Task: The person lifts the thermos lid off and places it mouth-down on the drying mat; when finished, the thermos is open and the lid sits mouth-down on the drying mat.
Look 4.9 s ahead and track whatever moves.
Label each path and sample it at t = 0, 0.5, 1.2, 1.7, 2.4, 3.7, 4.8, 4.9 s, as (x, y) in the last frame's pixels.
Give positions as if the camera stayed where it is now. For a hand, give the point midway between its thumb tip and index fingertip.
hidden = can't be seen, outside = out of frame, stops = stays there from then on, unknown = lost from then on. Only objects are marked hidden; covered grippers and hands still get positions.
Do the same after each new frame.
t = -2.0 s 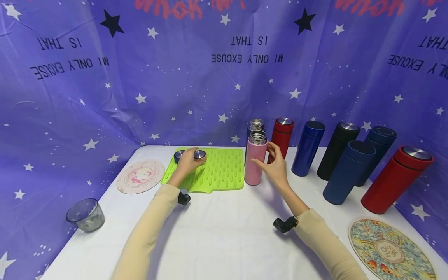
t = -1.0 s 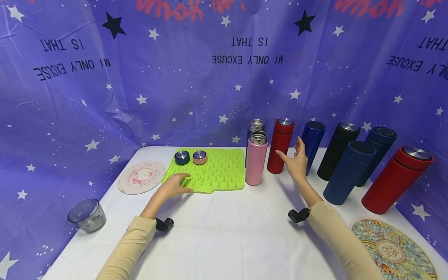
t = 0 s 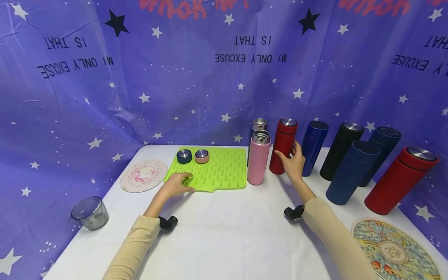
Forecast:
red thermos body: (282, 150) (283, 153) (282, 170) (269, 181) (261, 190) (257, 186) (262, 186) (261, 186)
red lid with steel top: (288, 125) (286, 125) (279, 140) (248, 166) (235, 184) (228, 177) stops
left hand: (191, 183) (192, 183) (217, 164) (239, 173) (237, 186) (229, 180) stops
right hand: (284, 145) (285, 147) (283, 164) (267, 182) (259, 192) (254, 190) stops

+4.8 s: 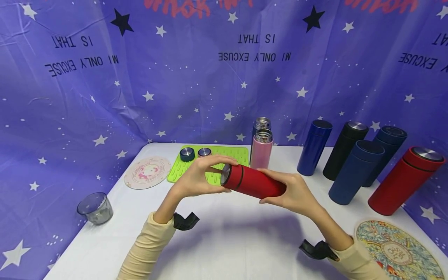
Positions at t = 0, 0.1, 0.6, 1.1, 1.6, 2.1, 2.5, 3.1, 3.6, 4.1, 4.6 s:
red lid with steel top: (232, 177) (231, 174) (232, 174) (232, 177) (230, 173) (231, 177) (230, 173) (232, 175) (229, 171) (222, 164) (216, 156)
left hand: (231, 178) (231, 177) (233, 175) (233, 179) (232, 174) (232, 180) (232, 174) (231, 178) (227, 172) (220, 165) (215, 157)
right hand: (258, 187) (258, 187) (258, 187) (258, 188) (259, 184) (258, 188) (259, 186) (259, 186) (260, 184) (262, 181) (264, 177)

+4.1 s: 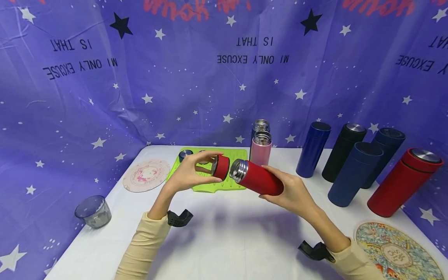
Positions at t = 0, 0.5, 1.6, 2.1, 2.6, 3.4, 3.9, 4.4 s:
red lid with steel top: (221, 166) (215, 158) (220, 154) stops
left hand: (219, 167) (214, 159) (221, 154) (223, 155) (224, 156) (221, 156) (209, 165) (194, 176)
right hand: (261, 183) (263, 179) (263, 173) (263, 173) (263, 172) (262, 172) (265, 174) (286, 168)

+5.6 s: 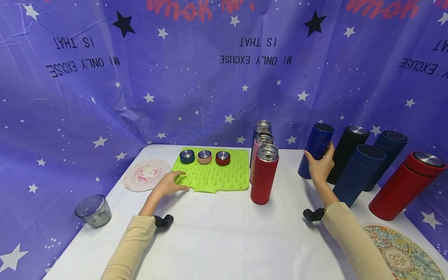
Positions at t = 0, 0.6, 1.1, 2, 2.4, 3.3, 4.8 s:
glossy blue thermos body: (314, 154) (313, 155) (308, 161) (294, 189) (280, 196) (272, 197) (266, 189)
glossy blue lid with black top: (323, 131) (322, 131) (318, 133) (296, 153) (266, 169) (250, 187) (236, 179)
left hand: (185, 181) (185, 182) (186, 181) (223, 166) (248, 171) (252, 189) (236, 179)
right hand: (317, 145) (315, 146) (312, 150) (298, 176) (277, 188) (268, 199) (255, 190)

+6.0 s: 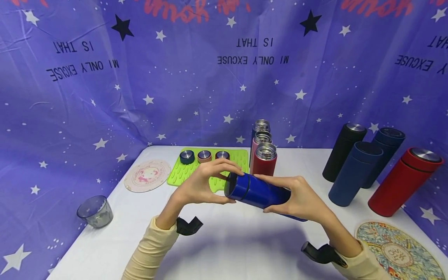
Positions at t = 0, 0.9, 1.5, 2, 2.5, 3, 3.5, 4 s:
glossy blue thermos body: (271, 196) (267, 188) (273, 196) (270, 192) (267, 187) (268, 192) (271, 194) (267, 190)
left hand: (236, 189) (237, 179) (239, 187) (237, 184) (236, 179) (238, 183) stops

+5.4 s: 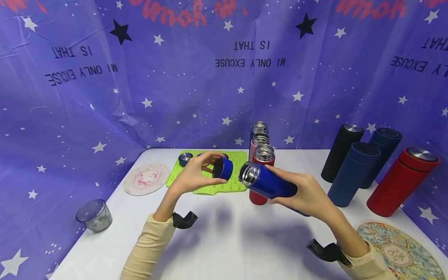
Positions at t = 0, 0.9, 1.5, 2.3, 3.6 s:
glossy blue thermos body: (271, 185) (300, 178) (300, 158) (288, 148) (277, 147)
glossy blue lid with black top: (223, 169) (228, 164) (234, 159) (238, 161) (239, 162)
left hand: (224, 169) (229, 164) (235, 159) (239, 158) (239, 160)
right hand: (270, 186) (300, 169) (305, 150) (292, 140) (279, 143)

